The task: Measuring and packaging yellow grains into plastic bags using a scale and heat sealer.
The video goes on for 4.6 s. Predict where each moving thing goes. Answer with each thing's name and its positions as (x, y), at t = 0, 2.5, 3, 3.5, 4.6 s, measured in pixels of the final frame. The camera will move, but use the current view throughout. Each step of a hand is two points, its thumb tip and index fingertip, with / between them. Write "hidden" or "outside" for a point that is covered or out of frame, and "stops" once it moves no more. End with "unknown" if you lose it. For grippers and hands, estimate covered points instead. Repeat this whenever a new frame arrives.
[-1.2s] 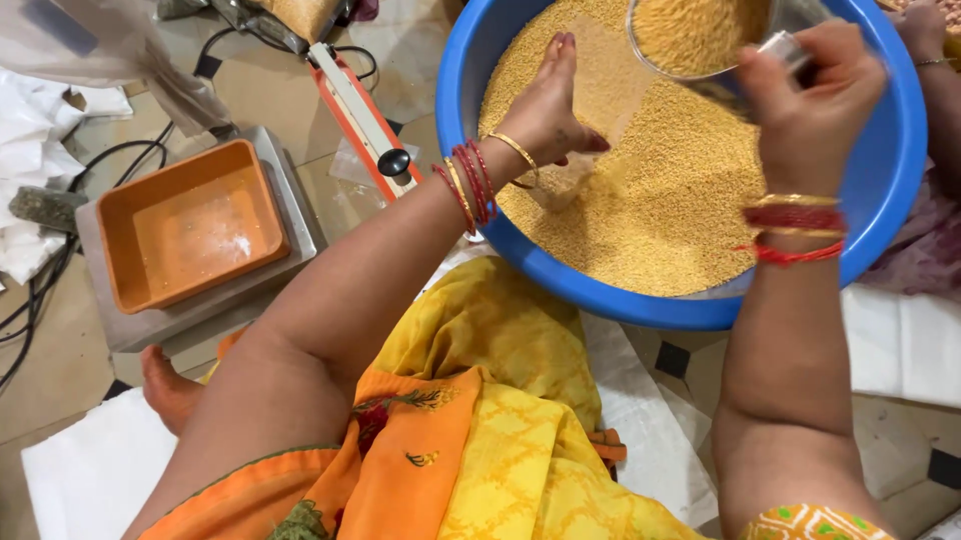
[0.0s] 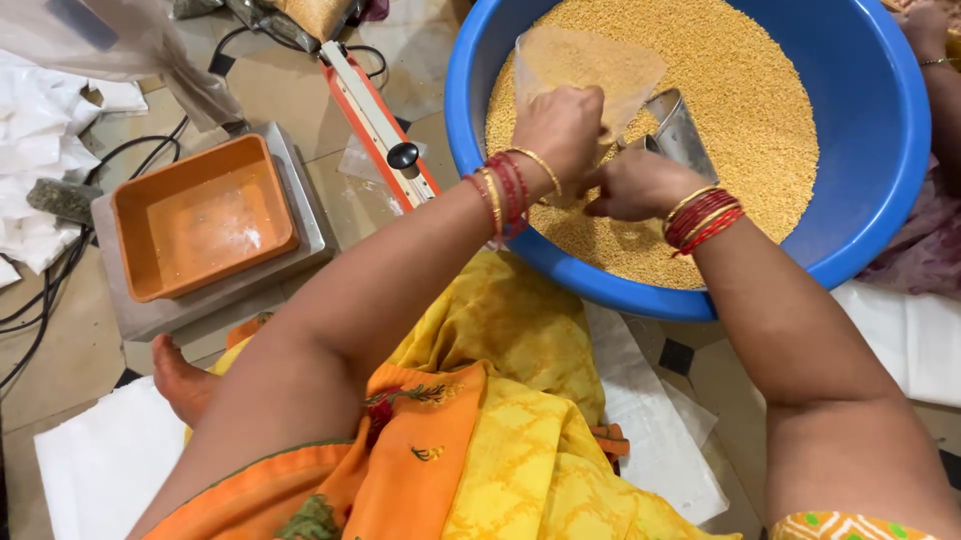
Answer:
steel scoop cup: (674, 141) hidden (643, 170) stops
clear plastic grain bag: (586, 87) (247, 200) (234, 221) stops
left hand: (610, 125)/(588, 117) (269, 222)/(261, 216) (269, 329)/(255, 302) (242, 393)/(240, 403) (225, 395)/(225, 404)

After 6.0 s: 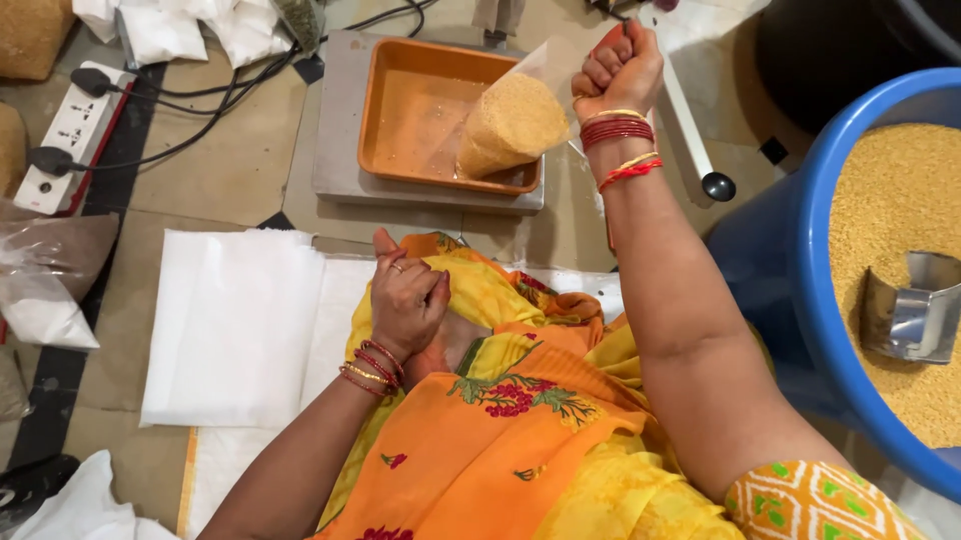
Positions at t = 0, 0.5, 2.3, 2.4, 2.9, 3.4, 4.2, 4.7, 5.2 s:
clear plastic grain bag: (515, 121) (515, 121) (515, 121) (515, 121) (515, 86) (516, 81) (569, 262) (537, 242) (539, 244)
left hand: (445, 277)/(440, 286) (443, 273)/(435, 283) (449, 277)/(439, 277) (457, 269)/(444, 260) (540, 118)/(510, 95) (530, 78)/(521, 84) (616, 194)/(595, 198) (518, 212)/(509, 210) (501, 205)/(501, 206)
right hand: (639, 17)/(634, 56) (817, 237)/(815, 239) (921, 275)/(932, 276) (935, 259)/(936, 257) (552, 234)/(555, 233) (557, 216)/(555, 218) (625, 204)/(598, 190) (586, 223)/(590, 222) (595, 233)/(598, 232)

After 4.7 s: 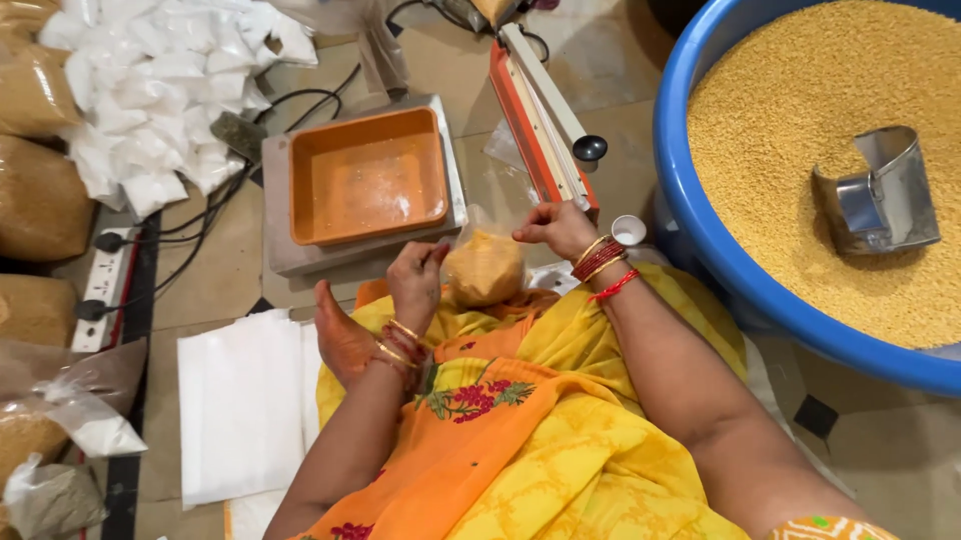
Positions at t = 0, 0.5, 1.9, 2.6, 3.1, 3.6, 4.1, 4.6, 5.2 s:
clear plastic grain bag: (485, 262) (489, 263) (521, 250) (556, 197) (540, 196) (544, 198) (544, 198) (544, 198) (550, 192)
heat sealer lever with black knob: (547, 85) (547, 85) (547, 85) (547, 85) (547, 85) (568, 145) (559, 146) (558, 139) (510, 123)
left hand: (444, 243)/(437, 244) (435, 242)/(437, 243) (510, 253)/(503, 247) (554, 267)/(560, 240) (549, 269)/(545, 238) (549, 274)/(547, 245) (581, 312)/(581, 312) (603, 295)/(603, 282) (565, 237)/(528, 214)
right hand: (520, 231)/(526, 228) (532, 237)/(535, 234) (537, 245)/(546, 232) (600, 165)/(603, 168) (655, 159)/(668, 175) (606, 155)/(626, 142) (608, 142)/(627, 154) (617, 136)/(625, 160) (659, 111)/(642, 119)

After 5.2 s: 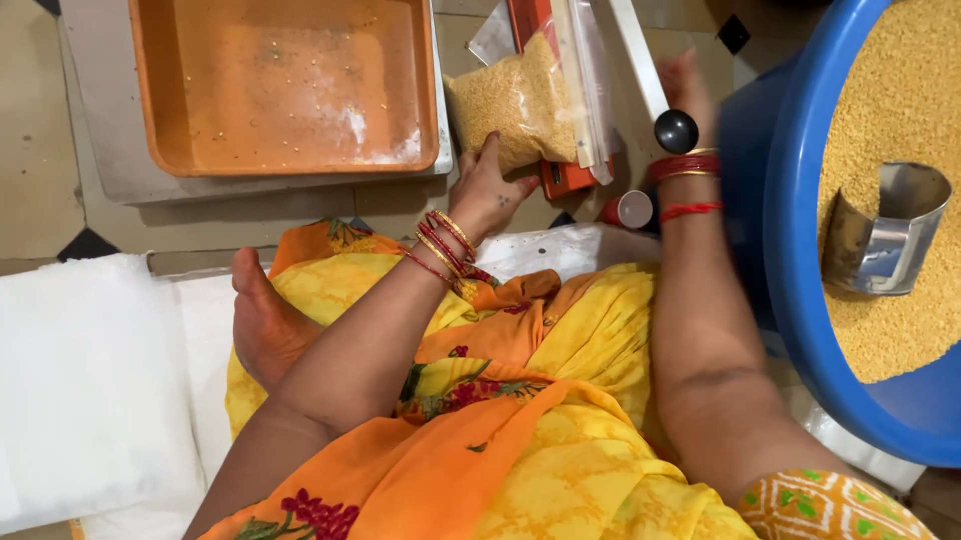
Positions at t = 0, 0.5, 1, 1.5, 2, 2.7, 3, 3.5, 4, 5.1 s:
clear plastic grain bag: (518, 105) (518, 90) (512, 85) (556, 211) (445, 309) outside hidden hidden hidden hidden
clear plastic grain bag: hidden hidden hidden hidden hidden hidden hidden hidden (62, 289) (502, 385)
left hand: (539, 185)/(492, 134) (509, 167)/(499, 143) (521, 157)/(498, 130) (498, 215)/(521, 180) (420, 347)/(438, 316) outside outside (142, 365)/(64, 363) (80, 340)/(73, 338) (456, 433)/(453, 426)
right hand: (700, 51)/(669, 51) (518, 146)/(512, 134) (562, 110)/(539, 137) (618, 211)/(605, 246) (489, 317)/(438, 308) (524, 241)/(493, 237) (504, 247)/(480, 241) (495, 256)/(476, 246) (483, 263)/(467, 251) (582, 375)/(558, 374)

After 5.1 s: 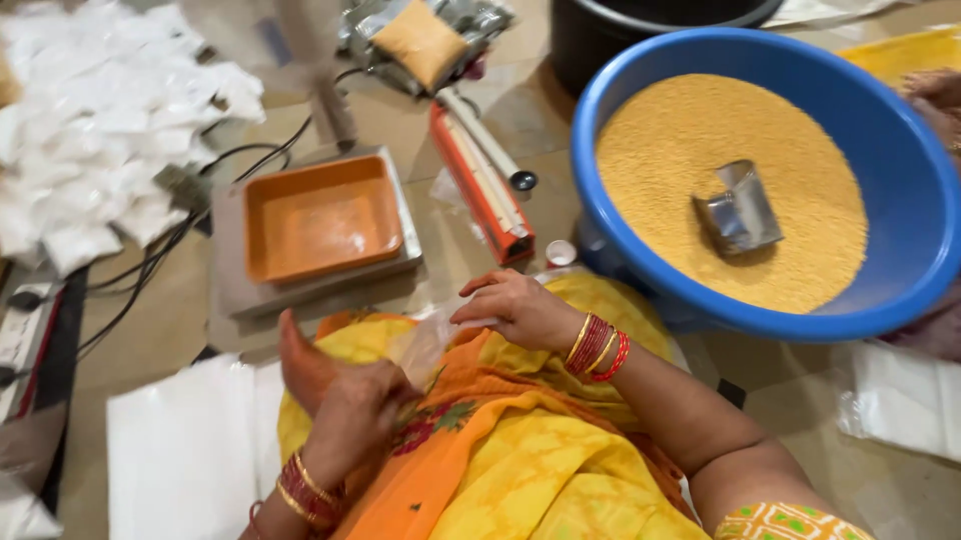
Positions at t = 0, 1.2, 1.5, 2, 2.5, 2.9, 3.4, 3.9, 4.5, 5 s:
steel scoop cup: (736, 212) (724, 213) (815, 162) (691, 233) (788, 139) (767, 115) (678, 234) (795, 121) (758, 161) (734, 187)
clear plastic grain bag: (428, 342) (458, 265) (417, 244) (548, 120) (610, 133) (624, 159) (673, 138) (678, 159) (678, 155) (667, 153)
left hand: (409, 390)/(406, 385) (438, 330)/(423, 291) (426, 315)/(410, 281) (618, 168)/(634, 112) (661, 171)/(667, 142) (678, 166)/(671, 116) (680, 88)/(679, 40) (666, 157)/(665, 96) (658, 151)/(655, 91) (684, 163)/(662, 156)
right hand: (483, 322)/(459, 320) (672, 223)/(690, 225) (744, 187)/(745, 182) (683, 200)/(682, 207) (815, 127)/(822, 110) (741, 155)/(747, 157) (674, 220)/(666, 214) (840, 120)/(843, 117) unknown

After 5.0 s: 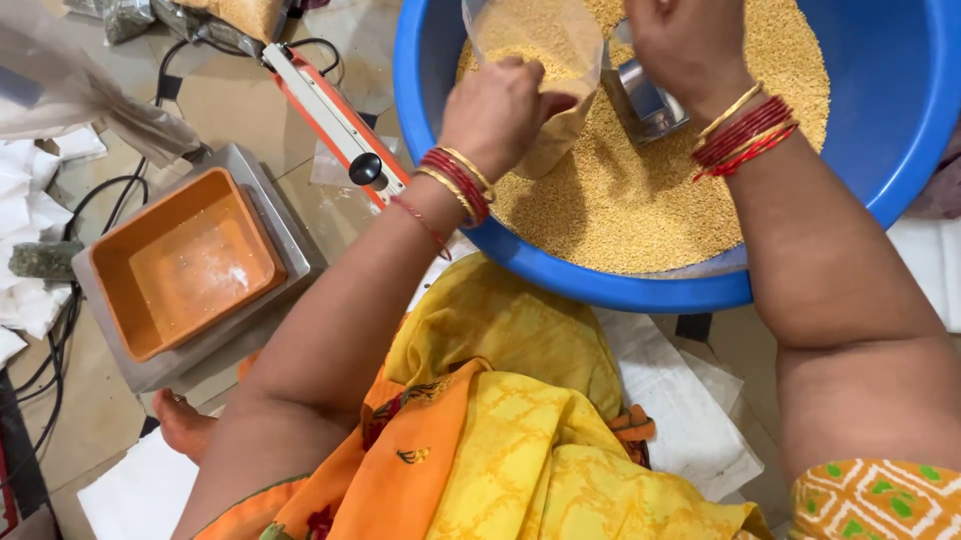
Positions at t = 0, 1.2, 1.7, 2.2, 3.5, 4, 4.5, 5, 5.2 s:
clear plastic grain bag: (541, 75) (551, 109) hidden hidden (183, 258) stops
left hand: (564, 85)/(537, 80) outside/(552, 19) unknown
right hand: outside/(633, 13) (622, 49)/(592, 72) (560, 201)/(545, 174) (543, 205)/(557, 205) (558, 99)/(597, 114) (552, 55)/(565, 85) (161, 232)/(158, 214) (138, 198)/(161, 212) (153, 141)/(172, 159)

